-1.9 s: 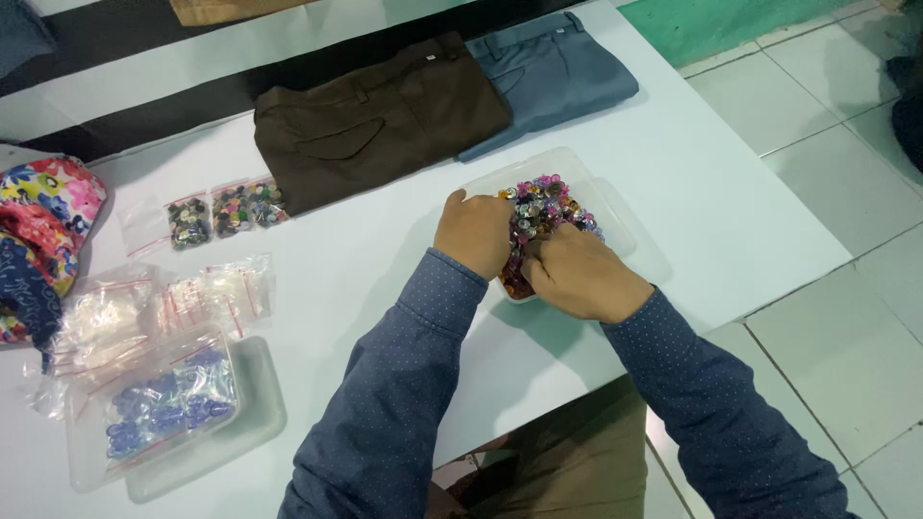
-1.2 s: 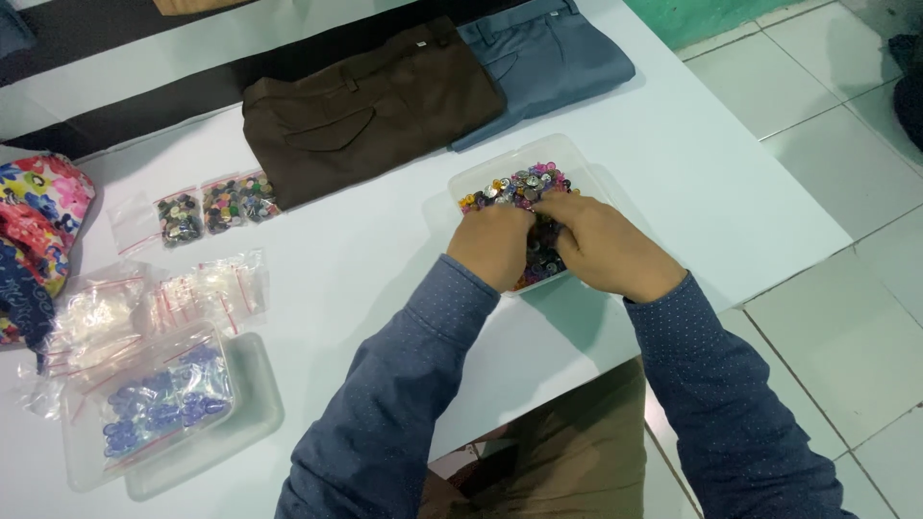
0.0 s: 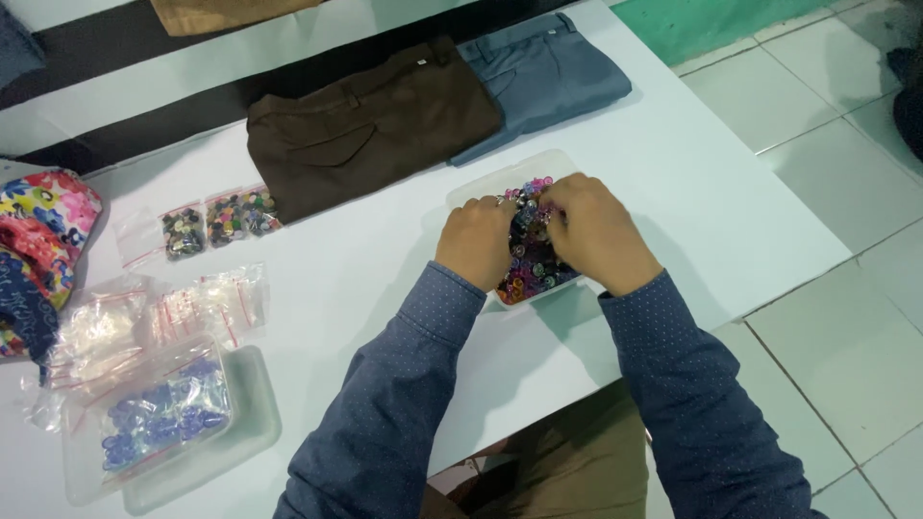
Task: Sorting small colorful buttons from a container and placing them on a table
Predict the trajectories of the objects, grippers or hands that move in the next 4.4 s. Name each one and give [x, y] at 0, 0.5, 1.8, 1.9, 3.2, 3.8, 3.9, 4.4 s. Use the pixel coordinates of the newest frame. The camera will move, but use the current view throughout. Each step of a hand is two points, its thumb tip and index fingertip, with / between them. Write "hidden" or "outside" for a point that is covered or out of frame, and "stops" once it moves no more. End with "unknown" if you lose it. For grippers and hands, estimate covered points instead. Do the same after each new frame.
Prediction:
left hand: [495, 237]/[506, 216] [491, 224]/[499, 207] [481, 218]/[502, 201] [482, 220]/[500, 203] [585, 249]/[588, 231] [527, 233]/[534, 226] [521, 232]/[532, 222] [516, 233]/[531, 218]
right hand: [552, 219]/[542, 207] [553, 212]/[538, 206] [513, 265]/[508, 240] [536, 230]/[529, 212] [627, 237]/[608, 209] [627, 251]/[610, 233] [604, 250]/[597, 237] [555, 232]/[543, 220]

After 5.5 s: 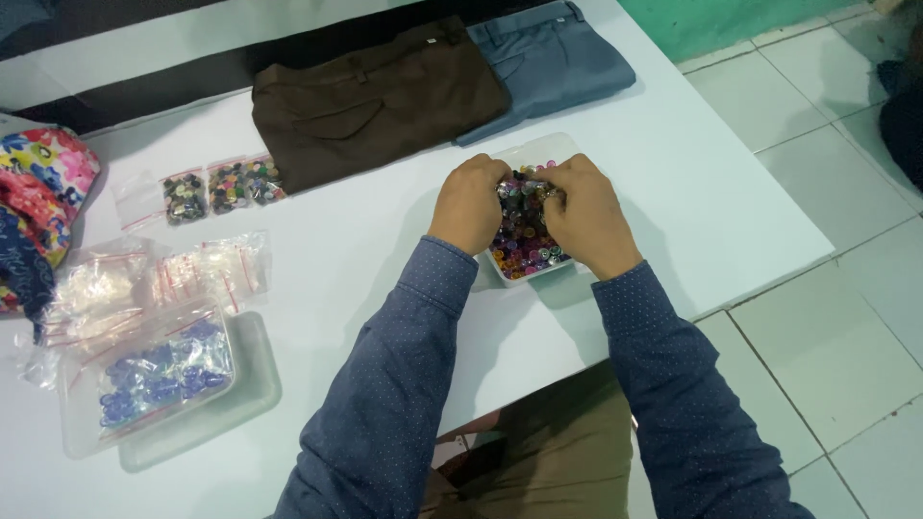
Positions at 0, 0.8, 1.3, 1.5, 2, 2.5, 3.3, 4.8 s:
left hand: [488, 183]/[508, 182] [487, 185]/[507, 182] [489, 184]/[509, 181] [490, 182]/[508, 181] [488, 173]/[508, 167] [517, 175]/[525, 161] [496, 187]/[508, 174] [495, 196]/[513, 183]
right hand: [556, 198]/[536, 179] [544, 196]/[536, 176] [544, 193]/[534, 175] [538, 207]/[524, 201] [524, 214]/[518, 203] [537, 174]/[525, 166] [547, 186]/[536, 169] [538, 237]/[536, 236]

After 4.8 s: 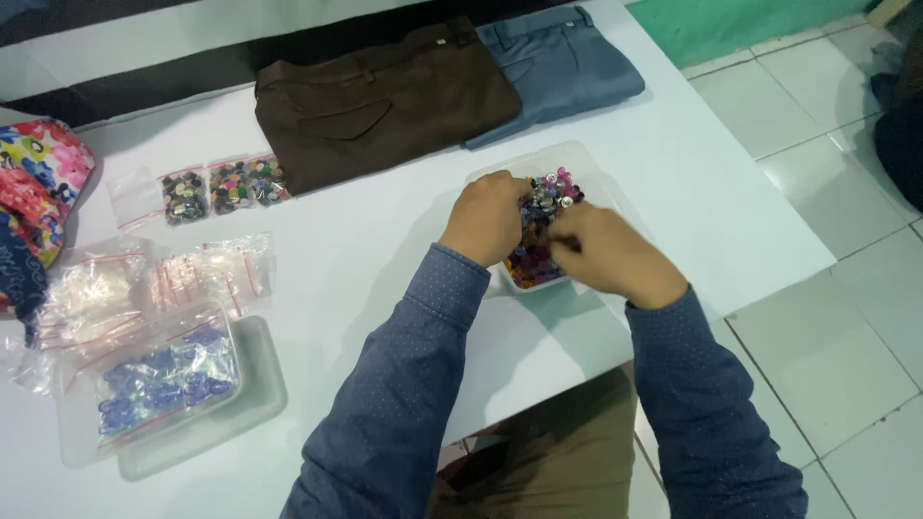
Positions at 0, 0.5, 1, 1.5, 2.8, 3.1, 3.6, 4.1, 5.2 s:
translucent blue button: hidden hidden hidden hidden [479, 207] [374, 242] [362, 247] stops
left hand: [507, 205]/[526, 192] [521, 212]/[539, 198] [527, 224]/[533, 217] [521, 226]/[535, 204] [460, 217]/[462, 210] [357, 256]/[354, 251] [342, 263]/[340, 246] [353, 264]/[334, 230] [506, 221]/[530, 206]
right hand: [553, 248]/[549, 246] [598, 227]/[578, 212] [584, 216]/[569, 211] [594, 205]/[579, 193] [482, 210]/[475, 196] [371, 248]/[369, 240] [359, 253]/[357, 241] [369, 257]/[365, 230] [573, 249]/[565, 252]

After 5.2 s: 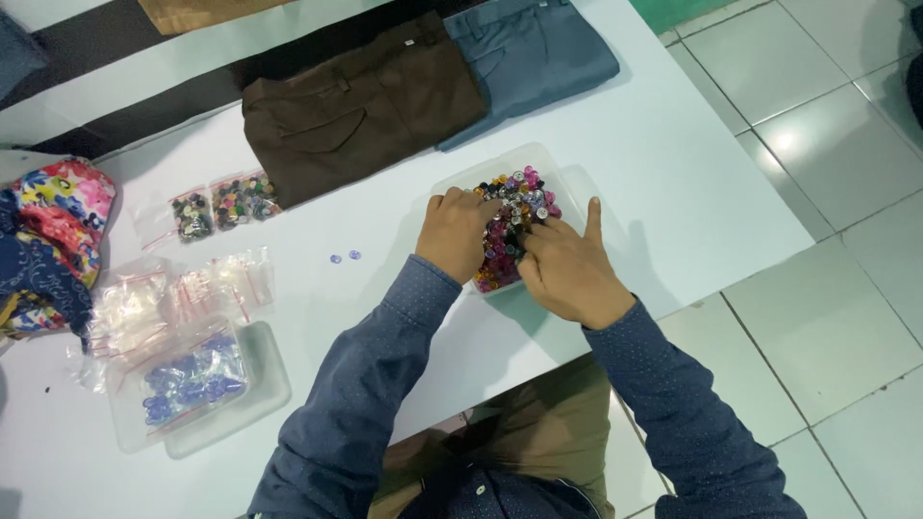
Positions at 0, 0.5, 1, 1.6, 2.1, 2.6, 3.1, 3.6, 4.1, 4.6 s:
translucent blue button: hidden hidden hidden hidden hidden hidden hidden [468, 230] [363, 270] [353, 270]
left hand: [474, 226]/[497, 210] [486, 249]/[493, 246] [515, 227]/[537, 206] [534, 204]/[536, 204] [480, 228]/[483, 224] [489, 212]/[494, 207] [483, 217]/[495, 210] [447, 235]/[453, 222] [327, 289]/[325, 282] [337, 279]/[334, 275]
right hand: [528, 255]/[528, 254] [547, 246]/[533, 222] [533, 281]/[519, 275] [553, 272]/[530, 260] [528, 221]/[522, 205] [541, 217]/[532, 225] [528, 218]/[511, 201] [468, 228]/[463, 217] [351, 283]/[345, 272] [341, 280]/[338, 269]

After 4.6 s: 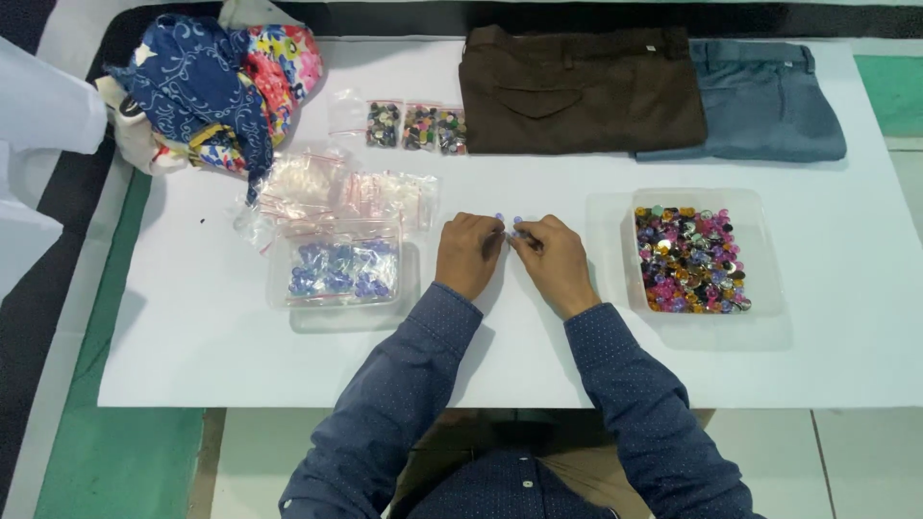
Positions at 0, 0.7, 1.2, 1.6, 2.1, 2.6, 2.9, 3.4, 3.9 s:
left hand: [498, 236]/[501, 232] [497, 219]/[501, 212] [497, 232]/[496, 230] [581, 258]/[595, 252] [650, 269]/[654, 268] [651, 225]/[664, 223] [653, 237]/[659, 237] [647, 242]/[657, 241] [647, 226]/[664, 224]
right hand: [516, 240]/[517, 228] [523, 223]/[523, 216] [528, 229]/[528, 217] [597, 295]/[588, 273] [693, 294]/[690, 308] [747, 269]/[721, 245] [704, 260]/[689, 228] [706, 253]/[697, 238] [715, 247]/[708, 246]

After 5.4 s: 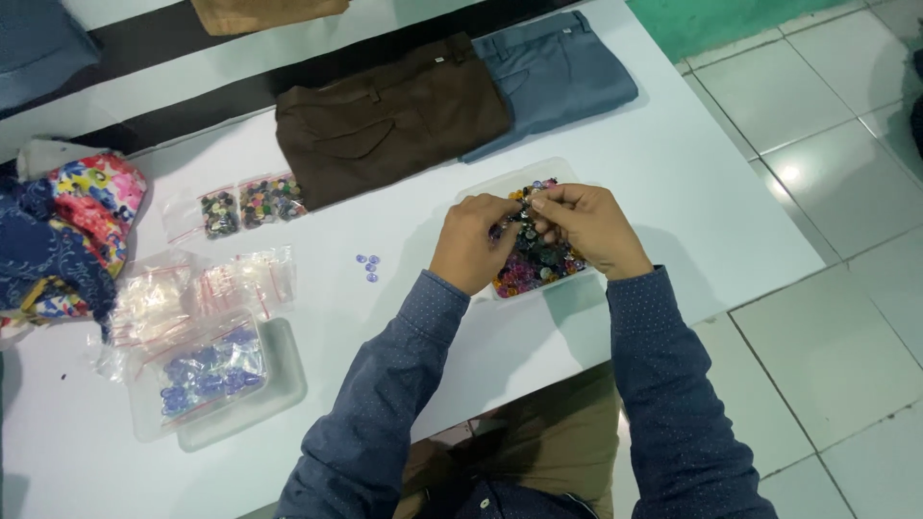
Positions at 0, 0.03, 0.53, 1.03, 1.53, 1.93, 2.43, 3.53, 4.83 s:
left hand: [513, 226]/[520, 209] [518, 226]/[524, 206] [534, 225]/[536, 203] [495, 229]/[497, 221] [485, 233]/[487, 222] [506, 245]/[512, 235] [493, 234]/[501, 227] [362, 301]/[361, 293] [501, 271]/[507, 260]
right hand: [536, 204]/[532, 202] [537, 203]/[532, 201] [538, 209]/[537, 188] [524, 256]/[516, 223] [529, 226]/[517, 215] [564, 236]/[553, 221] [534, 222]/[522, 220] [372, 290]/[372, 282] [568, 267]/[567, 255]

